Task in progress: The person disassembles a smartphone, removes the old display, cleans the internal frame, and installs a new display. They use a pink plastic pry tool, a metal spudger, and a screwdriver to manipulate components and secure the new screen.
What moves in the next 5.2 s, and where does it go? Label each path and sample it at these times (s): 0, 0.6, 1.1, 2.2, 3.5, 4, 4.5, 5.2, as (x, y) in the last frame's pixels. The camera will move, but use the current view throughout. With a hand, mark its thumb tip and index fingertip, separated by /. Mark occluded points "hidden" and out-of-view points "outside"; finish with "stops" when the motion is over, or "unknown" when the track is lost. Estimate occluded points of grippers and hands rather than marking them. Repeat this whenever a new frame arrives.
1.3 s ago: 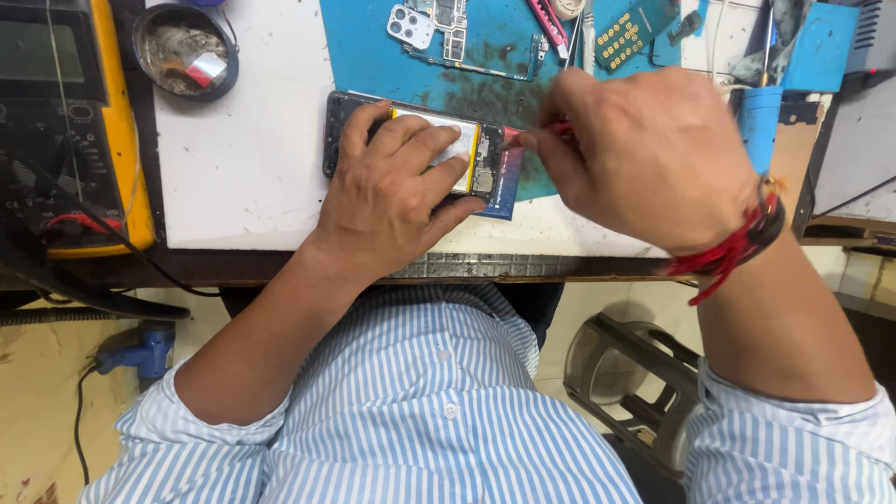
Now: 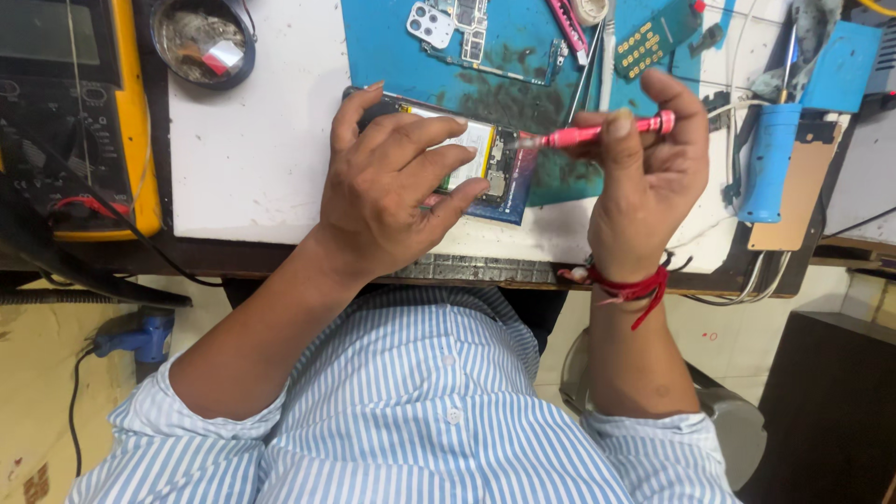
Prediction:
red precision screwdriver: (595, 133) (558, 168) (581, 152) (562, 155) (705, 47) (738, 52) stops
opened smartphone: (437, 151) (433, 148) (429, 142) (431, 143) (433, 140) (427, 141) (443, 155) (444, 170)
metal tweezers: (585, 77) (585, 77) (585, 77) (585, 77) (585, 77) (613, 63) (547, 125) (514, 136)
left hand: (481, 186)/(467, 159) (468, 181)/(461, 174) (488, 208)/(465, 165) (487, 206)/(463, 168) (490, 201)/(474, 150) (484, 198)/(466, 119) (517, 256)/(496, 158) (522, 274)/(506, 179)
right hand: (621, 119)/(645, 84) (559, 173)/(606, 123) (582, 156)/(627, 113) (559, 156)/(598, 154) (666, 84)/(681, 78) (589, 81)/(611, 68) (481, 119)/(492, 101) (466, 121)/(471, 113)

